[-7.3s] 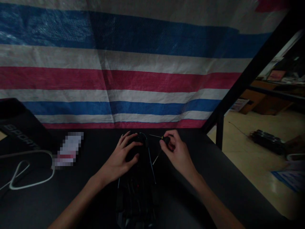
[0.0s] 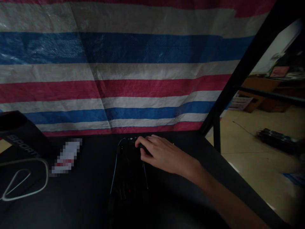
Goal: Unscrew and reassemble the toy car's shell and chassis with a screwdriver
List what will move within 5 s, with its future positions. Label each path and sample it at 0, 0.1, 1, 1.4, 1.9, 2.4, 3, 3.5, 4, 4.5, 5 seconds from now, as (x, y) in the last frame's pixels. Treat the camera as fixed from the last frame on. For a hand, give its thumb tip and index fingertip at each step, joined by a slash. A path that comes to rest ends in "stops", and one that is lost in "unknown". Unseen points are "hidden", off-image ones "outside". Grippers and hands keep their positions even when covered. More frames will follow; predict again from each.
black-handled screwdriver: (144, 149) (144, 150) (146, 155) (145, 151) (145, 153) (145, 157) (146, 155) (145, 152) (147, 151) (146, 154) (145, 155)
right hand: (142, 151)/(137, 148) (141, 152)/(137, 150) (144, 158)/(138, 153) (143, 154)/(138, 154) (144, 156)/(139, 154) (143, 161)/(138, 157) (143, 156)/(141, 157) (143, 156)/(141, 156) (145, 153)/(143, 154) (144, 159)/(139, 156) (145, 158)/(139, 156)

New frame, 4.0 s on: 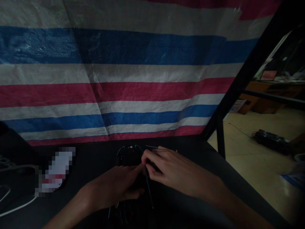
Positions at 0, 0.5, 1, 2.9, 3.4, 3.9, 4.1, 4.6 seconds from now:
black-handled screwdriver: (151, 165) (151, 169) (149, 170) (147, 171) (149, 167) (146, 179) (144, 184) (153, 170)
left hand: (142, 194)/(148, 181) (140, 194)/(145, 185) (140, 196)/(145, 184) (140, 194)/(140, 191) (142, 195)/(144, 186) (140, 194)/(139, 194) (140, 194)/(137, 197) (142, 194)/(144, 191)
right hand: (150, 168)/(146, 168) (148, 175)/(142, 171) (150, 174)/(142, 172) (135, 172)/(124, 176) (145, 172)/(139, 169) (148, 178)/(144, 184) (144, 178)/(140, 190) (157, 174)/(144, 186)

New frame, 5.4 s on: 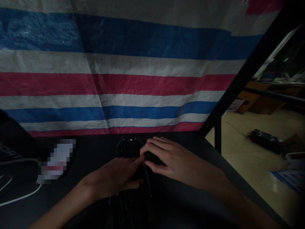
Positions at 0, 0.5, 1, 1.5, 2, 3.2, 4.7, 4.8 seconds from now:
black-handled screwdriver: (152, 158) (146, 163) (149, 156) (150, 161) (151, 166) (150, 162) (146, 159) (147, 160)
right hand: (147, 162)/(143, 159) (150, 159)/(142, 167) (143, 155)/(136, 153) (143, 153)/(143, 155) (153, 166)/(147, 171) (150, 165)/(145, 167) (138, 157)/(128, 161) (143, 152)/(131, 156)

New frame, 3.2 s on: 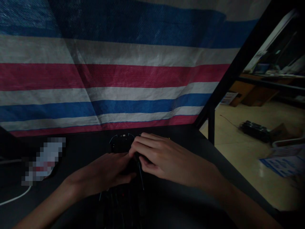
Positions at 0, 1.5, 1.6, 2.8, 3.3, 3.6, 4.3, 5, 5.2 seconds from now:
black-handled screwdriver: (140, 157) (135, 155) (137, 155) (142, 153) (141, 148) (140, 145) (140, 148) (143, 150) (142, 152)
left hand: (135, 175)/(131, 174) (133, 176)/(131, 173) (134, 176)/(131, 173) (134, 175)/(134, 172) (135, 175)/(136, 170) (136, 176)/(138, 166) (134, 176)/(135, 172) (135, 177)/(135, 171) (134, 176)/(133, 172)
right hand: (139, 160)/(134, 162) (127, 153)/(115, 158) (132, 147)/(119, 152) (146, 157)/(128, 161) (134, 143)/(126, 144) (137, 148)/(137, 147) (142, 156)/(136, 156) (139, 156)/(129, 150) (143, 158)/(128, 157)

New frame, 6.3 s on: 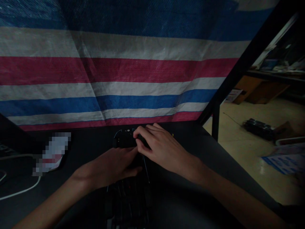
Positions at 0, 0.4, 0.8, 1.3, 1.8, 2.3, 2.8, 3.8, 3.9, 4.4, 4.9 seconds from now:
black-handled screwdriver: (143, 141) (143, 153) (145, 140) (146, 149) (146, 150) (147, 146) (146, 139) (139, 145) (140, 144) (140, 141) (142, 150)
left hand: (140, 170)/(142, 162) (139, 170)/(138, 166) (141, 170)/(143, 161) (141, 169)/(140, 166) (140, 169)/(140, 164) (139, 169)/(140, 164) (140, 169)/(141, 162) (136, 169)/(136, 159) (136, 169)/(138, 157) (136, 169)/(140, 153) (137, 169)/(140, 158)
right hand: (138, 141)/(136, 141) (139, 153)/(129, 151) (138, 142)/(138, 139) (151, 150)/(144, 156) (140, 150)/(133, 142) (145, 150)/(131, 144) (150, 148)/(135, 135) (145, 117)/(136, 140) (147, 118)/(137, 140) (133, 141)/(135, 144) (149, 150)/(142, 155)

